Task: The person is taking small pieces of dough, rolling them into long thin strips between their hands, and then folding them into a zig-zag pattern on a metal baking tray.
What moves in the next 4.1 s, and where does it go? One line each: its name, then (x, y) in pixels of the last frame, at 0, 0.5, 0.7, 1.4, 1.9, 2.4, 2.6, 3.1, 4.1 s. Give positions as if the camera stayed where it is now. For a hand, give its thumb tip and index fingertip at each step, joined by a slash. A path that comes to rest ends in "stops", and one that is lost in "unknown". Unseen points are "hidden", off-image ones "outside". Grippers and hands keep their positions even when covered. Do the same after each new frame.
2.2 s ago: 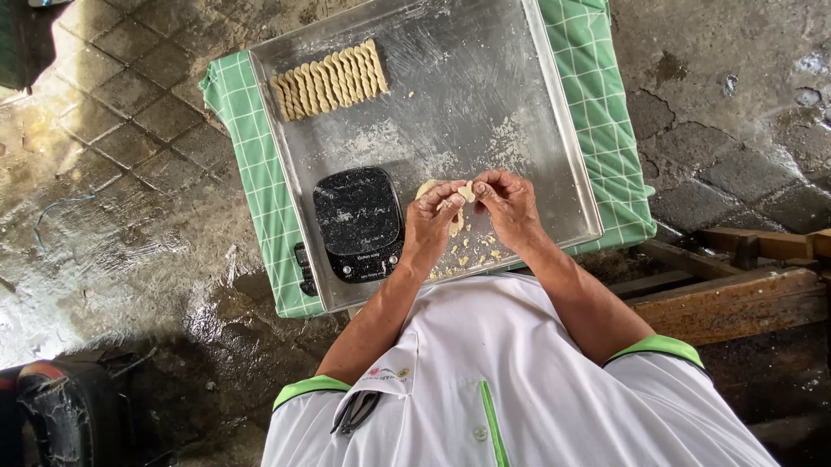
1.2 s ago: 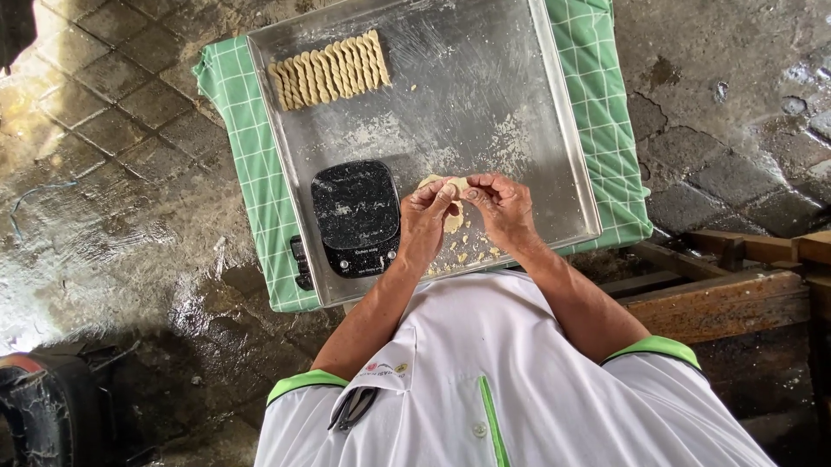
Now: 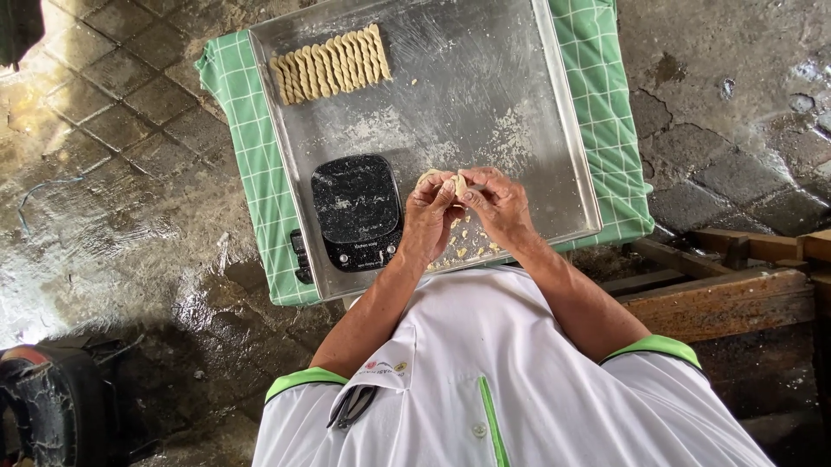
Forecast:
small dough piece: (458, 184) (459, 190) hidden hidden hidden hidden hidden hidden (524, 183)
left hand: (453, 180)/(456, 175) (449, 186)/(460, 178) (453, 191)/(472, 163) (357, 207)/(398, 133) (347, 213)/(371, 137) (374, 214)/(388, 136) (362, 198)/(381, 126) (333, 212)/(364, 147) (415, 80)/(416, 72)
right hand: (464, 188)/(462, 176) (468, 188)/(457, 188) (465, 177)/(476, 119) (399, 234)/(391, 157) (401, 292)/(373, 216) (413, 235)/(401, 133) (412, 231)/(403, 133) (396, 228)/(385, 145) (513, 180)/(519, 169)

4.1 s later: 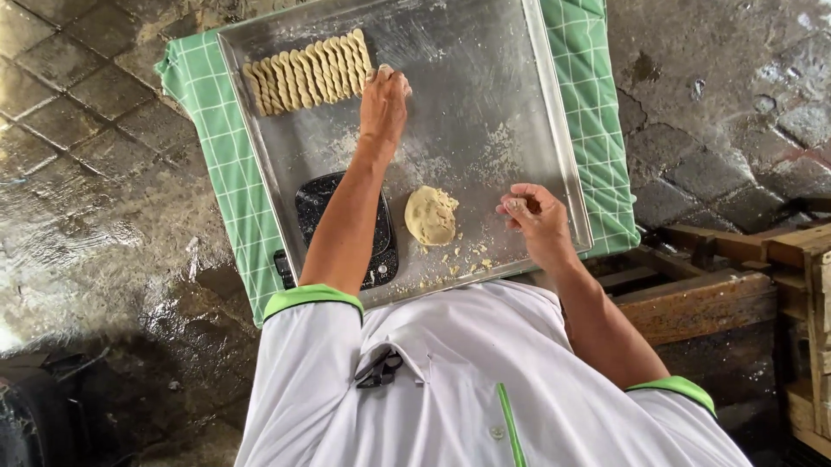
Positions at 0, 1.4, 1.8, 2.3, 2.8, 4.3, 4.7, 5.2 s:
small dough piece: (518, 205) hidden hidden hidden (466, 128) (481, 156) (491, 190) (486, 176)
left hand: (401, 88)/(402, 80) (430, 243)/(446, 212) (438, 241)/(444, 214) (444, 243)/(445, 216) (443, 246)/(447, 219) (433, 262)/(430, 233) (433, 261)/(425, 227) (417, 267)/(408, 228)
right hand: (508, 202)/(513, 190) (442, 97)/(458, 50) (457, 180)/(467, 139) (460, 188)/(474, 142) (439, 97)/(448, 51) (443, 118)/(455, 71) (473, 208)/(478, 165) (455, 125)/(473, 75)

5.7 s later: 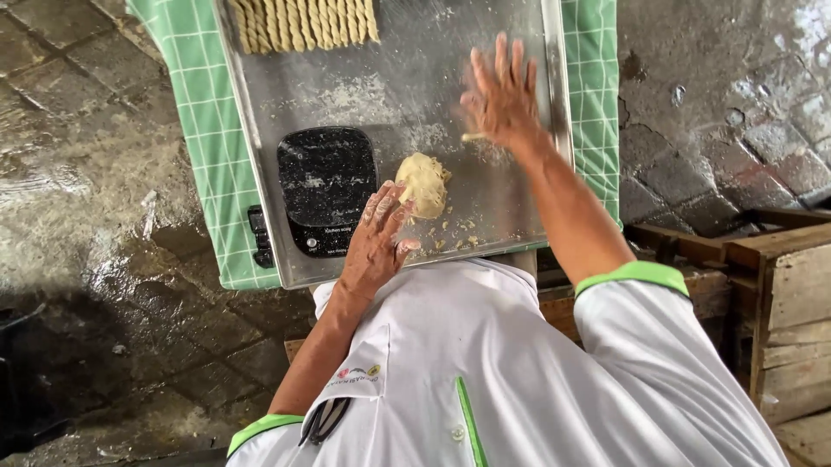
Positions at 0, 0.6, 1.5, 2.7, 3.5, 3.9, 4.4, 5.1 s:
small dough piece: (480, 135) (490, 147) (503, 163) (430, 202) (431, 203) (437, 201) (432, 204) (430, 207)
left hand: (416, 246)/(413, 197) (424, 244)/(419, 194) (426, 233)/(422, 206) (419, 199)/(427, 192) (417, 199)/(422, 192) (422, 208)/(424, 195) (415, 205)/(422, 197) (422, 210)/(424, 201)
right hand: (461, 96)/(475, 47) (453, 119)/(469, 76) (490, 175)/(505, 166) (439, 200)/(434, 196) (440, 210)/(440, 205) (441, 202)/(452, 204) (439, 203)/(446, 200) (440, 213)/(435, 204)

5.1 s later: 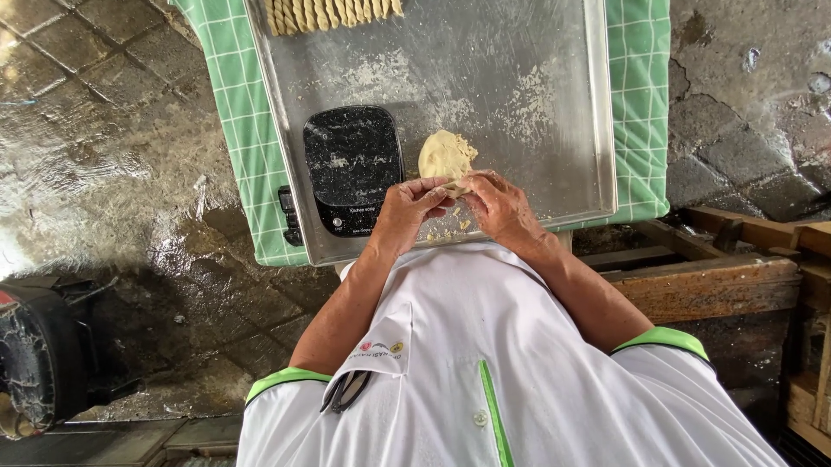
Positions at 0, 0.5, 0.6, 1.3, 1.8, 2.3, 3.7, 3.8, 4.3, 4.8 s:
small dough piece: (453, 187) (456, 189) (456, 188) (451, 188) (453, 186) (451, 185) (462, 186) (464, 184) (462, 173) (462, 169)
left hand: (445, 190)/(448, 181) (451, 192)/(451, 185) (450, 192)/(451, 185) (447, 188)/(448, 179) (453, 189)/(448, 182) (455, 186)/(453, 176) (463, 187)/(455, 180) (464, 186)/(457, 179) (441, 162)/(460, 165) (451, 186)/(451, 169)
right hand: (463, 193)/(458, 184) (467, 182)/(464, 181) (466, 182)/(463, 181) (459, 193)/(460, 186) (462, 181)/(464, 178) (463, 186)/(463, 182) (471, 184)/(476, 182) (473, 181)/(476, 181) (490, 159)/(478, 161) (482, 154)/(480, 151)

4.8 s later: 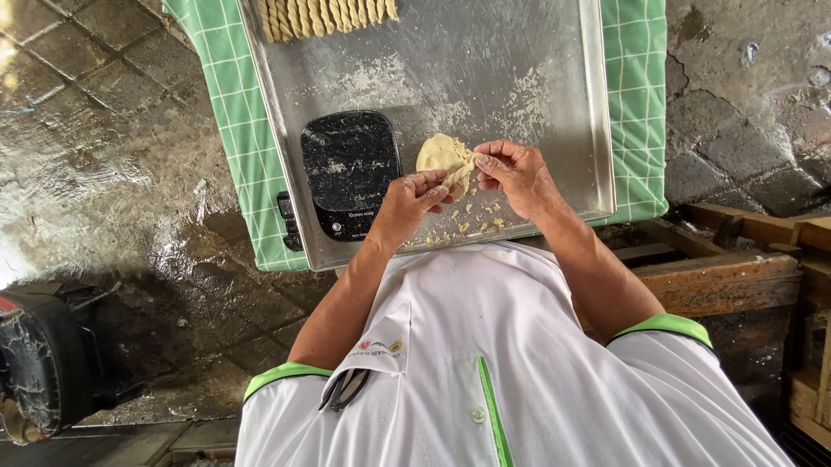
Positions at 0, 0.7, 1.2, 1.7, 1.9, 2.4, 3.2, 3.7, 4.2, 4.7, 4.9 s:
small dough piece: (458, 173) (455, 165) (456, 158) (462, 164) (458, 171) (450, 159) (447, 110) (416, 12) outside stops
left hand: (448, 190)/(448, 172) (451, 177)/(450, 164) (448, 169)/(452, 156) (457, 172)/(457, 170) (454, 177)/(457, 179) (439, 168)/(446, 183) (437, 142)/(435, 129) (421, 53)/(418, 45) (400, 26)/(405, 1) (402, 26)/(399, 3) (407, 33)/(397, 0)
right hand: (478, 157)/(477, 154) (469, 146)/(473, 140) (467, 148)/(471, 125) (468, 165)/(476, 142) (467, 171)/(473, 148) (459, 153)/(458, 149) (447, 97)/(451, 83) outside outside outside outside

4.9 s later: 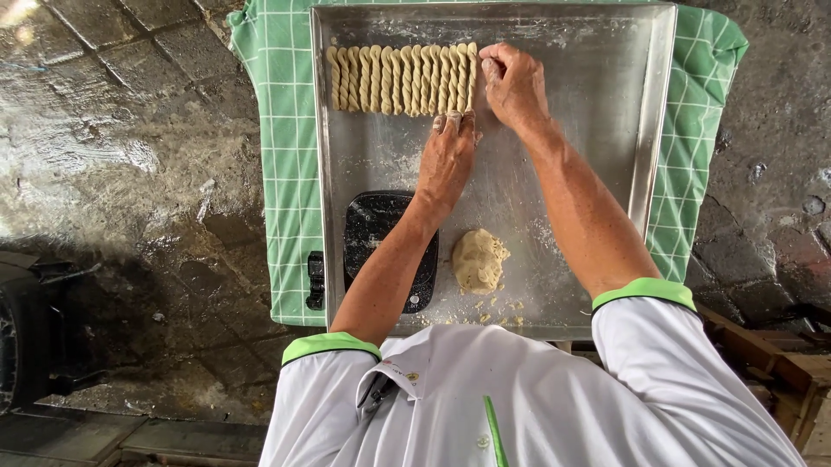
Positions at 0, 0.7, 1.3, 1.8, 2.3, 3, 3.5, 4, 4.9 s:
left hand: (469, 134)/(468, 105) (457, 187)/(453, 170) (422, 241)/(418, 220) (453, 292)/(454, 274) (476, 309)/(476, 278) (468, 306)/(472, 278) (483, 303)/(490, 277) (479, 299)/(481, 279) (469, 292)/(477, 268)
right hand: (490, 59)/(480, 54) (460, 114)/(467, 111) (478, 139)/(474, 115) (486, 164)/(491, 161) (505, 227)/(504, 220) (490, 277)/(499, 254) (496, 255)/(493, 252) (515, 294)/(506, 297) (506, 282)/(503, 270)

